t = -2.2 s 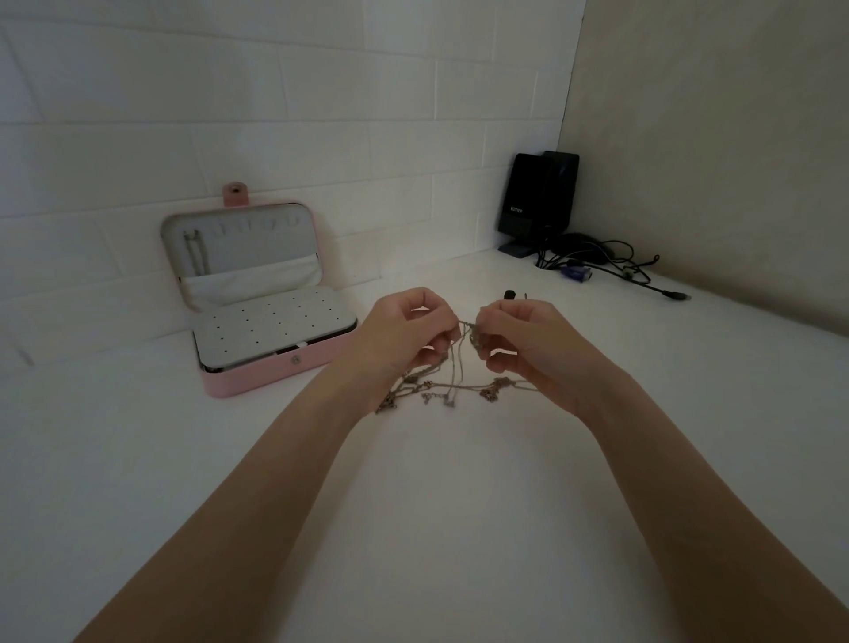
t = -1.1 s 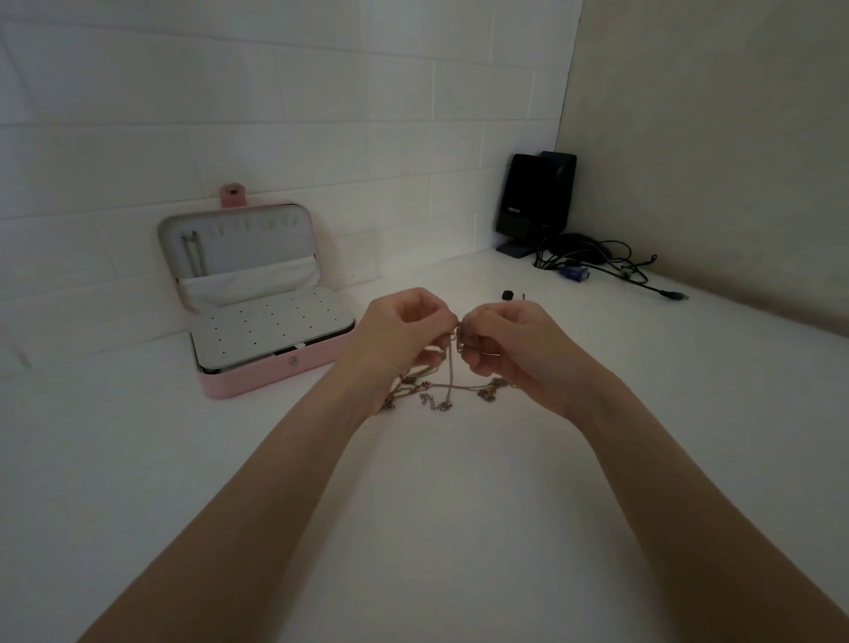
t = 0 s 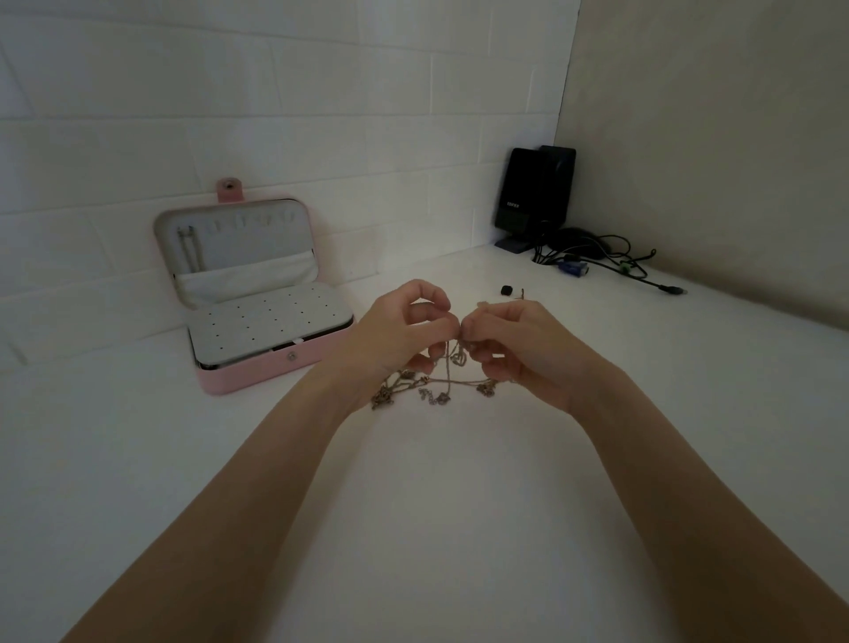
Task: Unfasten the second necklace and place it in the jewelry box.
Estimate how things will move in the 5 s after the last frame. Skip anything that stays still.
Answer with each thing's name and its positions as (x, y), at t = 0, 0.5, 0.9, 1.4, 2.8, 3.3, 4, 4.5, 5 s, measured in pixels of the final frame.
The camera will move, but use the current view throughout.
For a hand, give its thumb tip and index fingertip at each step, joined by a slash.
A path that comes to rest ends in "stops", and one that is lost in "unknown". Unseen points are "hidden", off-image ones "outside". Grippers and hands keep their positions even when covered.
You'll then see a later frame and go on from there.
thin silver chain necklace: (451, 358) (449, 356) (452, 348) (446, 354) (450, 336) (461, 333) (470, 321) (476, 310) (452, 341)
left hand: (461, 327)/(452, 310) (453, 337)/(466, 334) (452, 340)/(455, 338) (454, 318)/(457, 318) (434, 332)/(444, 324) (443, 335)/(455, 328) (453, 329)/(454, 324) (427, 314)/(419, 312) (440, 307)/(442, 304)
right hand: (458, 335)/(467, 346) (472, 322)/(474, 330) (474, 317)/(474, 310) (455, 323)/(447, 329) (471, 318)/(495, 320) (508, 282)/(508, 291) (524, 287)/(521, 269) (539, 287)/(539, 271) (449, 318)/(435, 312)

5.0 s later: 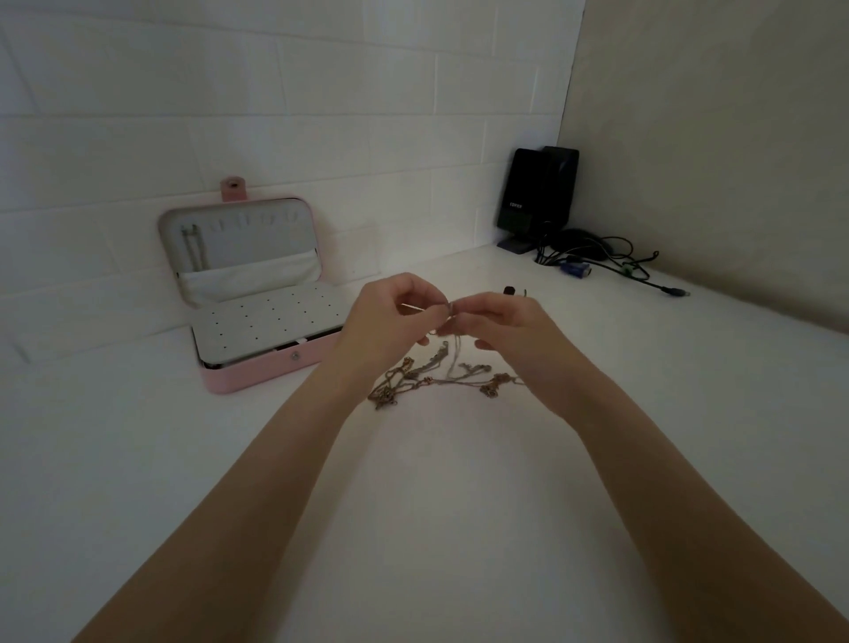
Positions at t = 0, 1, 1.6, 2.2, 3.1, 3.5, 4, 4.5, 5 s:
thin silver chain necklace: (456, 342) (438, 333) (455, 343) (454, 352) (464, 356) (471, 360) (469, 358) (480, 351) (474, 351)
left hand: (444, 309)/(446, 306) (426, 289)/(430, 282) (456, 309)/(451, 293) (453, 333)/(464, 316) (465, 331)/(467, 325) (468, 336)/(471, 341) (461, 337)/(465, 320) (459, 316)/(472, 310) (471, 310)/(477, 317)
right hand: (453, 320)/(440, 314) (457, 310)/(452, 302) (458, 312)/(456, 320) (457, 326)/(457, 344) (464, 325)/(464, 346) (466, 330)/(468, 351) (471, 336)/(473, 353) (477, 306)/(483, 326) (475, 310)/(473, 328)

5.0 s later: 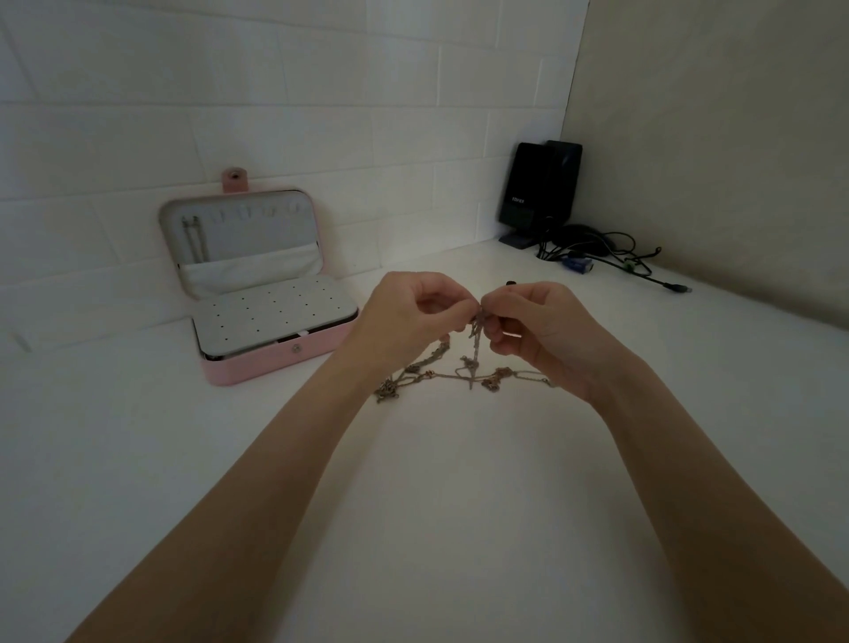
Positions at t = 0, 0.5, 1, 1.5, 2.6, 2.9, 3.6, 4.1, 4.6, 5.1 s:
thin silver chain necklace: (476, 345) (469, 348) (465, 350) (462, 357) (474, 349) (477, 350) (468, 354) (462, 368) (463, 379) (461, 383)
left hand: (474, 304)/(480, 310) (467, 306)/(471, 309) (463, 315)/(462, 314) (465, 333)/(455, 301) (461, 319)/(453, 286) (480, 322)/(471, 282) (470, 315)/(450, 280) (452, 332)/(451, 298) (463, 351)/(456, 309) (462, 352)/(461, 313)
right hand: (477, 303)/(475, 321) (471, 311)/(466, 310) (466, 323)/(483, 297) (464, 329)/(480, 299) (470, 315)/(483, 292) (474, 308)/(488, 281) (464, 306)/(479, 285) (457, 325)/(469, 288) (459, 344)/(462, 300) (460, 342)/(461, 301)

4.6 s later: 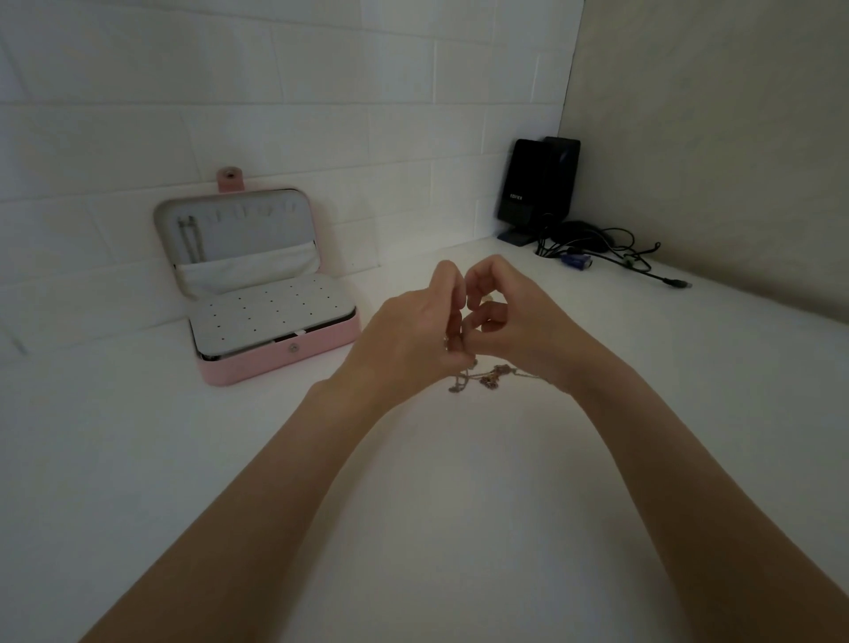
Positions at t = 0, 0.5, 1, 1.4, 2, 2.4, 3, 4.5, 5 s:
thin silver chain necklace: (460, 377) (459, 381) (468, 349) (464, 359) (465, 359) (467, 355) (455, 346) (471, 371) (472, 373)
left hand: (460, 348)/(453, 306) (459, 349)/(458, 310) (467, 316)/(454, 276) (465, 324)/(460, 279) (469, 327)/(460, 279) (468, 325)/(466, 282) (454, 311)/(443, 271) (478, 335)/(484, 291) (485, 349)/(474, 298)
right hand: (456, 341)/(459, 297) (457, 339)/(458, 298) (468, 312)/(479, 282) (463, 320)/(472, 288) (462, 322)/(470, 289) (462, 322)/(467, 287) (454, 305)/(467, 267) (468, 330)/(468, 298) (471, 341)/(471, 312)

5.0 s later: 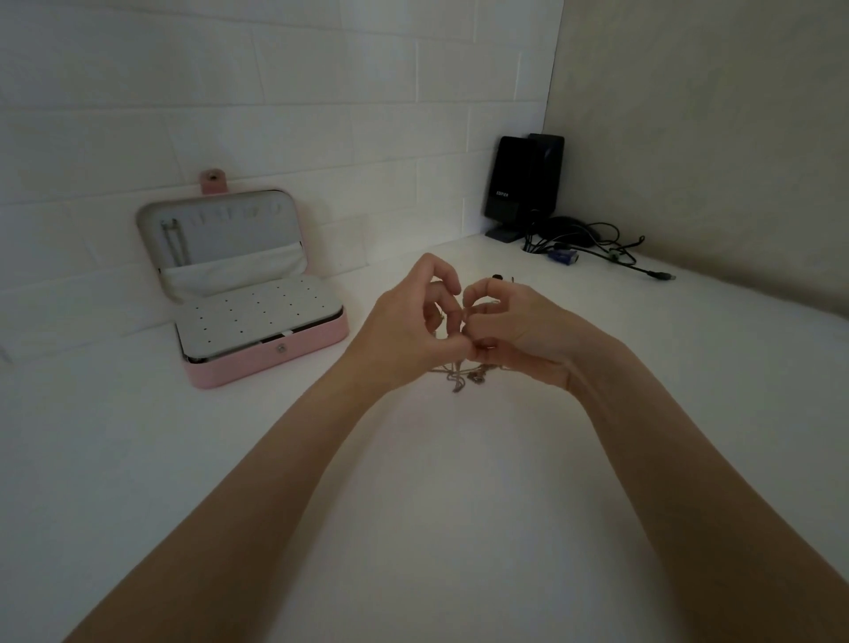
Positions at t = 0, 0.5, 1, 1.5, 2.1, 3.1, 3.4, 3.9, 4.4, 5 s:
thin silver chain necklace: (458, 369) (455, 380) (461, 371) (457, 352) (441, 351) (440, 351) (448, 359) (443, 350) (451, 350) (455, 356)
left hand: (469, 344)/(457, 294) (463, 346)/(467, 292) (474, 346)/(454, 300) (459, 338)/(454, 318) (437, 311)/(425, 295) (439, 317)/(420, 296) (444, 337)/(431, 314) (445, 316)/(419, 291) (442, 313)/(427, 294) (457, 318)/(448, 291)
right hand: (456, 337)/(456, 308) (453, 339)/(456, 310) (457, 344)/(460, 315) (459, 325)/(470, 298) (440, 317)/(439, 322) (439, 323)/(444, 297) (439, 345)/(439, 311) (442, 323)/(448, 290) (444, 320)/(450, 292) (444, 320)/(456, 295)

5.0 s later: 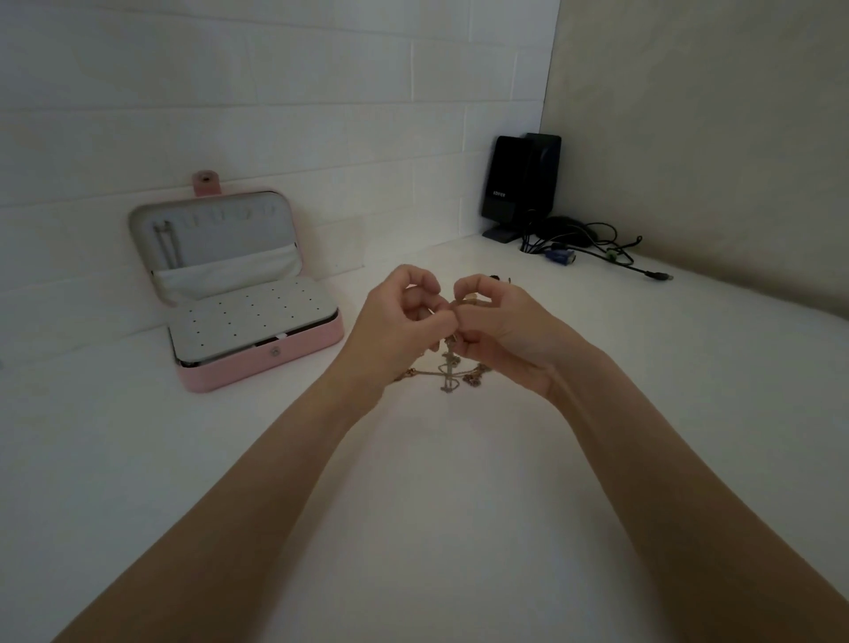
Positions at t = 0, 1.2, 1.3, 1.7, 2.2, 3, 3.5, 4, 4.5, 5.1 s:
thin silver chain necklace: (450, 359) (449, 371) (449, 372) (451, 381) (443, 348) (445, 350) (443, 352) stops
left hand: (451, 321)/(443, 294) (448, 329)/(435, 326) (447, 333)/(433, 330) (457, 353)/(443, 347) (433, 318)/(434, 316) (443, 325)/(447, 308) (439, 324)/(445, 317) (434, 323)/(428, 311) (440, 326)/(433, 315) (448, 338)/(450, 331)
right hand: (439, 323)/(451, 297) (445, 328)/(457, 300) (446, 335)/(452, 305) (454, 352)/(452, 322) (454, 318)/(449, 304) (441, 318)/(442, 322) (445, 317)/(450, 323) (438, 339)/(447, 319) (441, 326)/(448, 300) (445, 322)/(456, 297)

